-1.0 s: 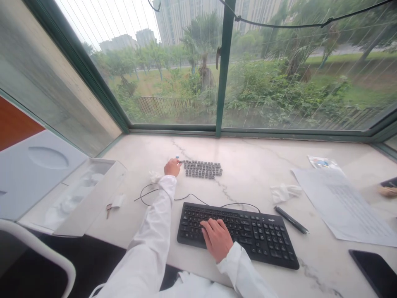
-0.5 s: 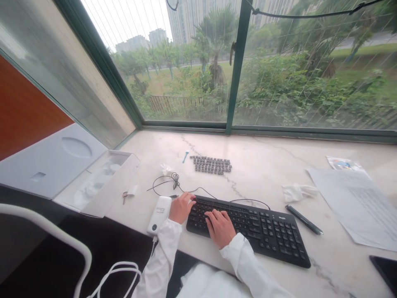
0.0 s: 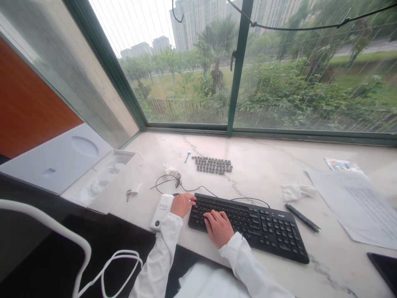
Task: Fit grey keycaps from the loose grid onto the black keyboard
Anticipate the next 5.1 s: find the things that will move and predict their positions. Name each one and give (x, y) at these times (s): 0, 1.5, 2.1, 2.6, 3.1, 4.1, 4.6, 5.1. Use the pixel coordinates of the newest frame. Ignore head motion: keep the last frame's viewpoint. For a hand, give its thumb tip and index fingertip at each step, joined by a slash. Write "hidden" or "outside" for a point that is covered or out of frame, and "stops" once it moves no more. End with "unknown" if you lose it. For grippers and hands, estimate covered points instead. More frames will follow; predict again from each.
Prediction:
right hand: (208, 219)/(204, 217) (211, 215)/(207, 214) (211, 211)/(207, 211) (210, 211)/(207, 211) (210, 213)/(206, 213) (211, 218)/(207, 218) (206, 219)/(202, 218) (200, 208)/(196, 201)

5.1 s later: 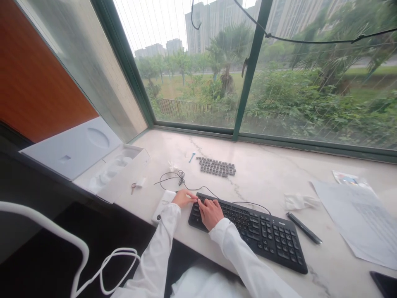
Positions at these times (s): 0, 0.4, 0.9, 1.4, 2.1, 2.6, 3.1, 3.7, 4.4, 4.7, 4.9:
grey keycap: (197, 158) (197, 158) (197, 158) (197, 158) (197, 158) (197, 157) (196, 157) (199, 195) stops
left hand: (198, 200)/(197, 198) (197, 200)/(198, 198) (197, 201)/(197, 198) (196, 201)/(196, 199) (192, 177)/(193, 177) (197, 159)/(197, 156) (197, 159)/(196, 158) (199, 196)/(200, 195) stops
right hand: (201, 206)/(198, 200) (201, 207)/(198, 201) (200, 207)/(197, 200) (202, 205)/(198, 201) (200, 205)/(197, 199) (205, 212)/(200, 211) (212, 204)/(208, 204) stops

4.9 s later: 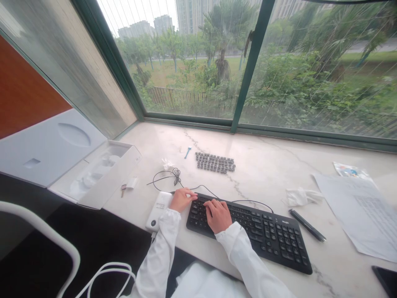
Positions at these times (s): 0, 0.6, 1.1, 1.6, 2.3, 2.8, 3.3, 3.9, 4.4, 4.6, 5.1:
grey keycap: hidden hidden hidden hidden hidden hidden hidden (198, 165) (204, 183) (204, 207) (201, 218)
left hand: (197, 197)/(197, 195) (197, 197)/(199, 197) (195, 200)/(198, 195) (195, 200)/(198, 195) (195, 200)/(198, 196) (191, 199)/(194, 195) (191, 178)/(192, 175) (199, 167)/(198, 165) (203, 186)/(201, 183) (203, 210)/(202, 205) (202, 222)/(202, 217)
right hand: (209, 206)/(205, 206) (203, 204)/(198, 196) (203, 204)/(198, 196) (202, 204)/(197, 196) (201, 203)/(198, 197) (199, 204)/(197, 197) (201, 205)/(198, 197) (212, 211)/(208, 208) (216, 214)/(212, 211) (214, 218)/(210, 216) (210, 224)/(206, 221)

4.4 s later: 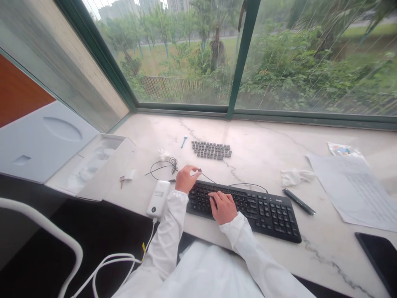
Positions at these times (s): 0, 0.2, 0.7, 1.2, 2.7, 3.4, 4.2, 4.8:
grey keycap: (200, 171) (201, 193) (199, 203) stops
left hand: (199, 173)/(198, 170) (201, 195)/(199, 191) (200, 206)/(200, 202) stops
right hand: (212, 198)/(209, 196) (211, 202)/(207, 200) (208, 208)/(203, 205) (207, 208)/(202, 203) (204, 206)/(201, 202) (203, 204)/(202, 203) (203, 204)/(202, 203) (202, 201)/(202, 203)

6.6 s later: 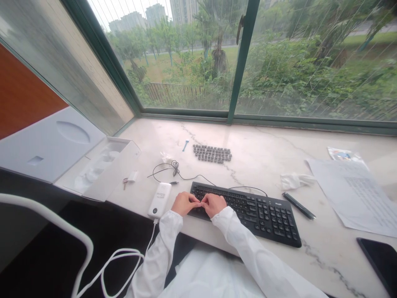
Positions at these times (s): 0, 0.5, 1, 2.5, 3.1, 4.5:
grey keycap: hidden hidden hidden hidden (193, 154) (198, 199)
left hand: (201, 205)/(199, 204) (200, 207)/(199, 203) (199, 207)/(198, 199) (189, 191)/(187, 193) (194, 156)/(194, 153) (197, 202)/(198, 199)
right hand: (202, 203)/(203, 205) (202, 203)/(202, 205) (203, 203)/(202, 205) (202, 210)/(199, 206) (206, 212)/(202, 207) (209, 210)/(205, 207)

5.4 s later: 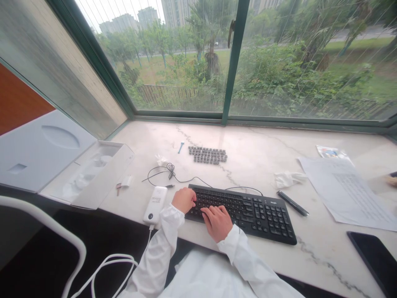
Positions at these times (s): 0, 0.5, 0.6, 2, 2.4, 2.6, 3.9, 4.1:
right hand: (206, 214)/(202, 211) (206, 213)/(202, 211) (206, 213)/(203, 211) (208, 213)/(204, 211) (208, 212)/(205, 211) (208, 212)/(205, 211) (201, 209)/(197, 203) (201, 209)/(197, 204)

